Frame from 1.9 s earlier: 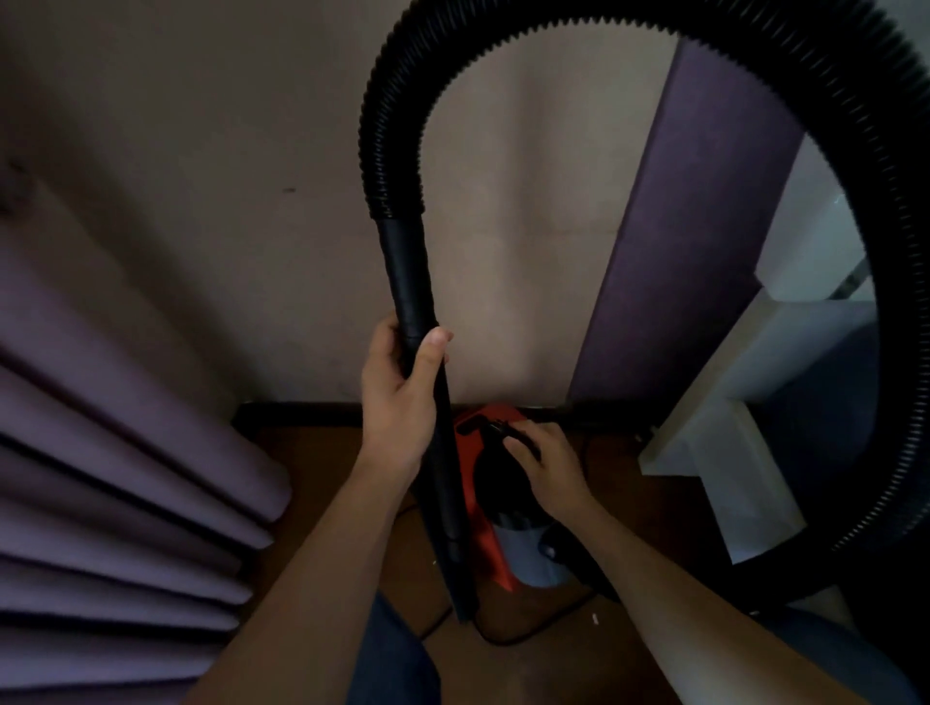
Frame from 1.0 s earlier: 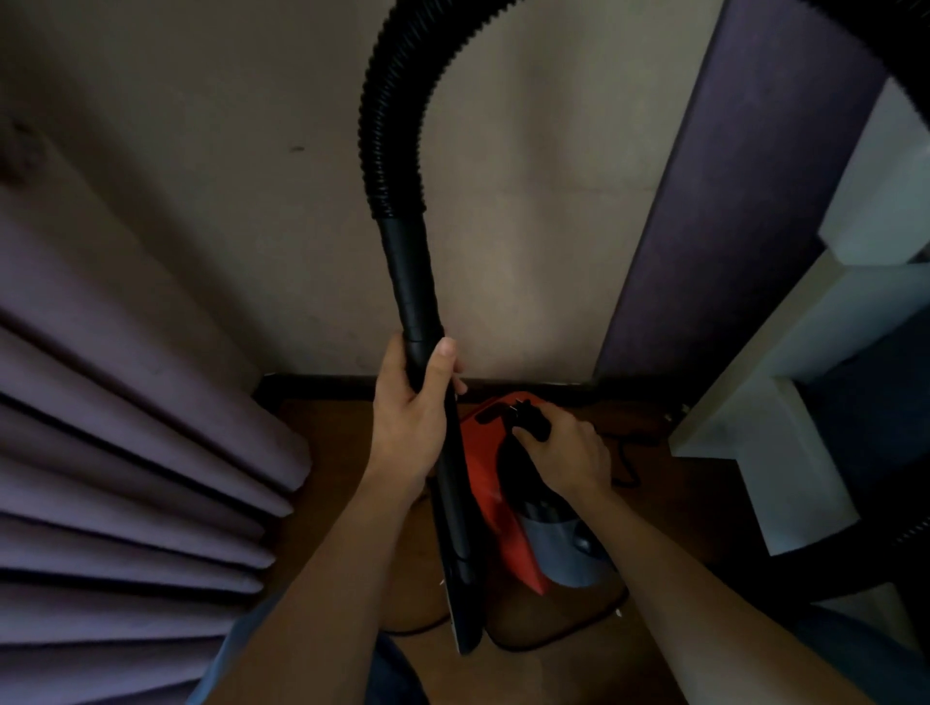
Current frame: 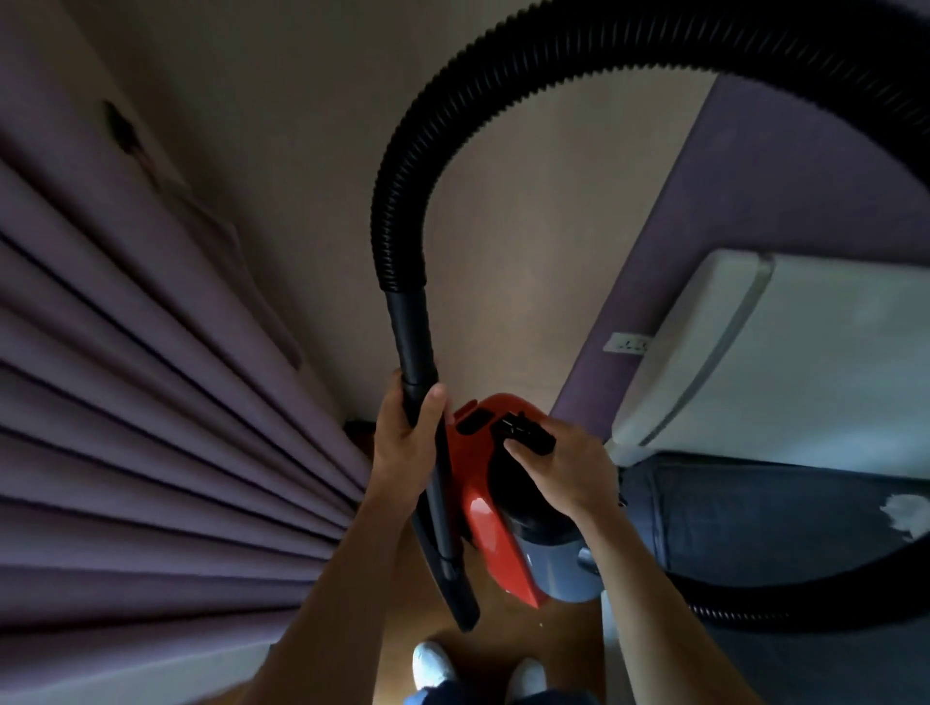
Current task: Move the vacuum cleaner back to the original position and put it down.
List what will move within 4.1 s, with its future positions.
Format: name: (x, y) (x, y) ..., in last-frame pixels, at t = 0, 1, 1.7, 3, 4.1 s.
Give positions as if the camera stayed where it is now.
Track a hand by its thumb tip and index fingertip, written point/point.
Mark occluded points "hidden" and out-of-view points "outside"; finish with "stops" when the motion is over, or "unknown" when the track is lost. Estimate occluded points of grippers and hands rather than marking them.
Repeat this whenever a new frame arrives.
red canister vacuum cleaner with black hose: (519, 499) (503, 686) outside hidden hidden
left hand: (437, 386)/(442, 375) outside unknown
right hand: (506, 435)/(522, 436) (427, 602)/(452, 588) outside unknown

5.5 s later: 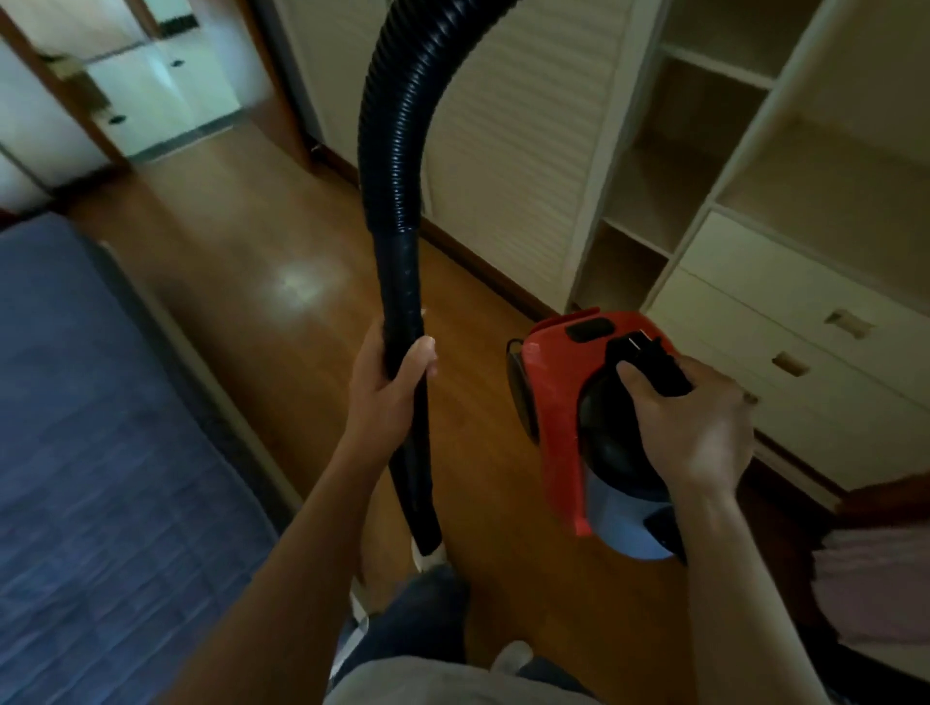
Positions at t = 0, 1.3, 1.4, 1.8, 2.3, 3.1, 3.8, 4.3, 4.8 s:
red canister vacuum cleaner with black hose: (603, 429) (290, 113) (285, 96) (256, 56) (194, 40) (108, 11) outside outside outside
left hand: (432, 341)/(433, 326) (187, 103)/(185, 104) (186, 86)/(183, 86) (153, 52)/(150, 58) (93, 38)/(96, 51) (24, 4)/(26, 15) outside outside outside
right hand: (624, 359)/(639, 384) (309, 92)/(320, 100) (301, 77)/(312, 85) (265, 42)/(276, 48) (202, 26)/(211, 33) (119, 1)/(127, 4) outside outside outside

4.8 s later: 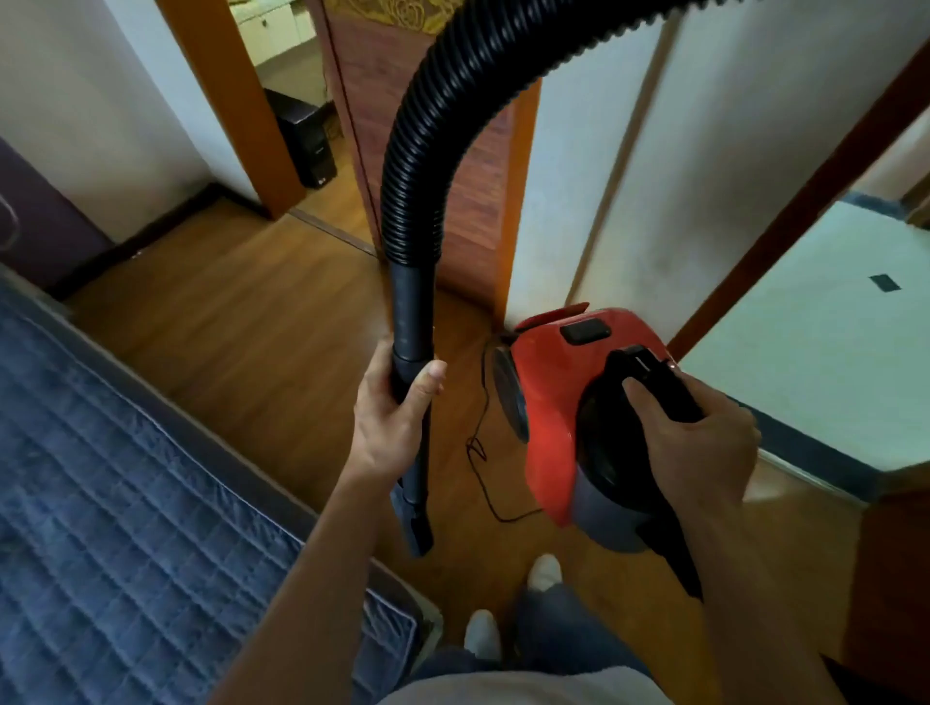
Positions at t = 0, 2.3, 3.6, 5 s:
red canister vacuum cleaner with black hose: (593, 424) (62, 61) outside (131, 204)
left hand: (442, 356)/(436, 348) outside outside (68, 185)/(60, 183)
right hand: (632, 380)/(650, 370) (74, 54)/(97, 64) (20, 31)/(34, 37) (144, 212)/(143, 209)

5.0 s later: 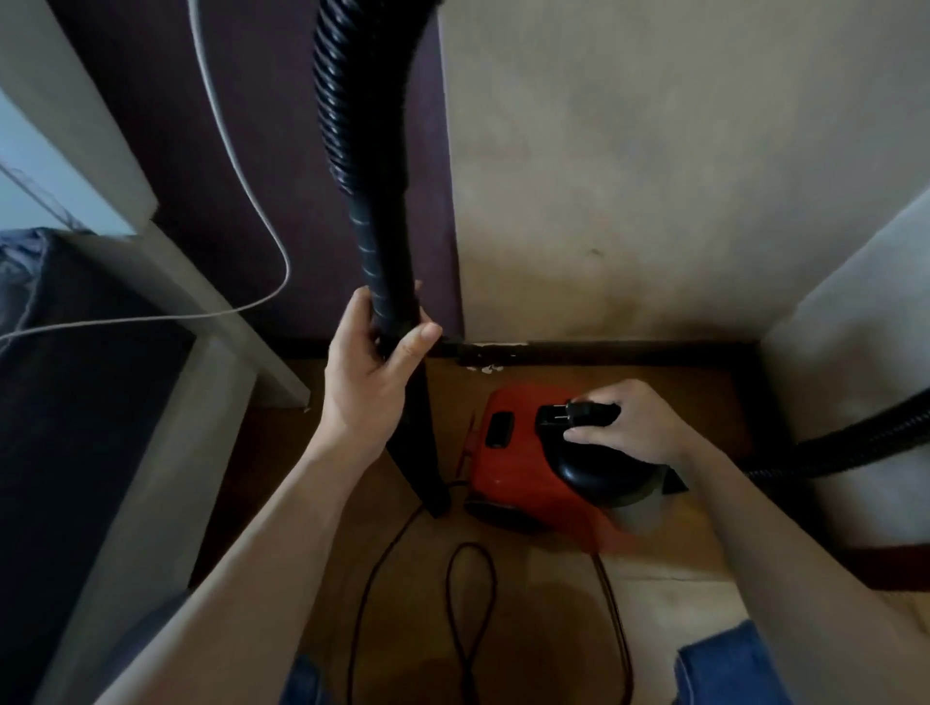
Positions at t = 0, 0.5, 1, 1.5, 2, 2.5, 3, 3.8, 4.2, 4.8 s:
red canister vacuum cleaner with black hose: (555, 462) (542, 465) (539, 460) (537, 463) (537, 459) (545, 491) (559, 517) (566, 516) (569, 513) (560, 498)
left hand: (433, 322)/(418, 293) (432, 332)/(430, 302) (456, 316)/(441, 281) (464, 296)/(447, 266) (460, 291)/(441, 264) (461, 289)/(434, 262) (480, 321)/(481, 289) (529, 316)/(525, 285) (536, 336)/(532, 313) (515, 319)/(496, 306)
right hand: (567, 437)/(571, 433) (546, 454)/(545, 440) (556, 451)/(575, 405) (593, 430)/(612, 458) (575, 404)/(585, 422) (554, 432)/(567, 432) (561, 466)/(567, 457) (557, 465)/(560, 465) (562, 459)/(561, 450) (553, 448)/(562, 447)

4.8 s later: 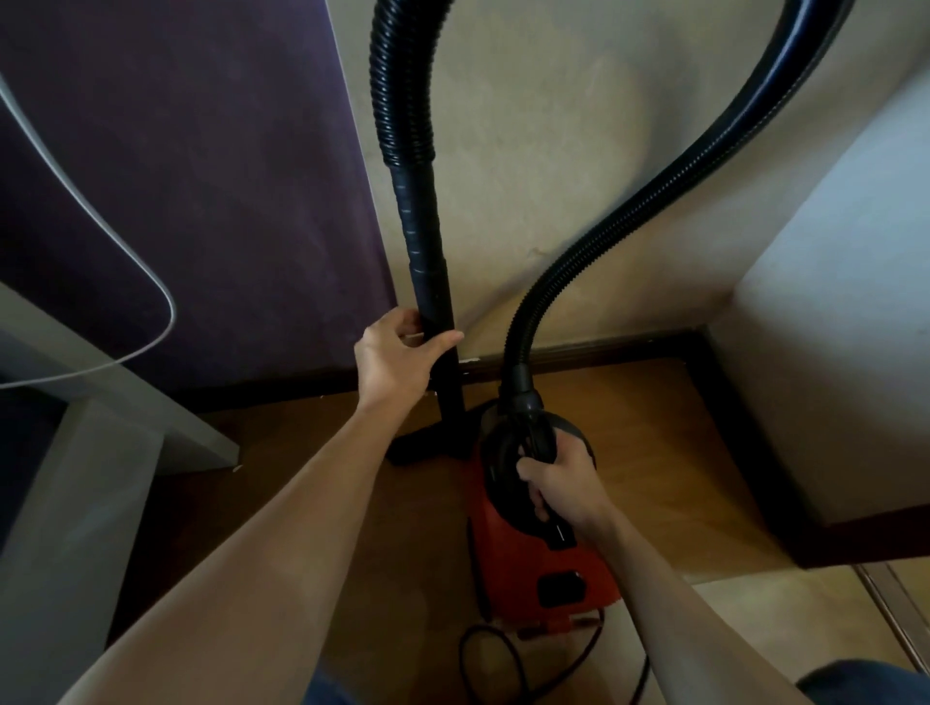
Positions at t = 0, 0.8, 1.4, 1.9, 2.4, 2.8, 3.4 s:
red canister vacuum cleaner with black hose: (538, 531) (509, 480) (516, 502) (517, 505) (512, 494) (515, 500) (539, 501)
left hand: (459, 332)/(436, 320) (441, 315)/(422, 298) (429, 293)/(405, 269) (446, 292)/(417, 263) (435, 281)/(411, 255) (440, 300)/(411, 273) (441, 231)/(419, 190)
right hand: (522, 472)/(531, 469) (486, 415)/(490, 410) (494, 427)/(513, 411) (502, 439)/(502, 424) (496, 423)/(498, 407) (498, 420)/(504, 400) (505, 366)/(516, 324)

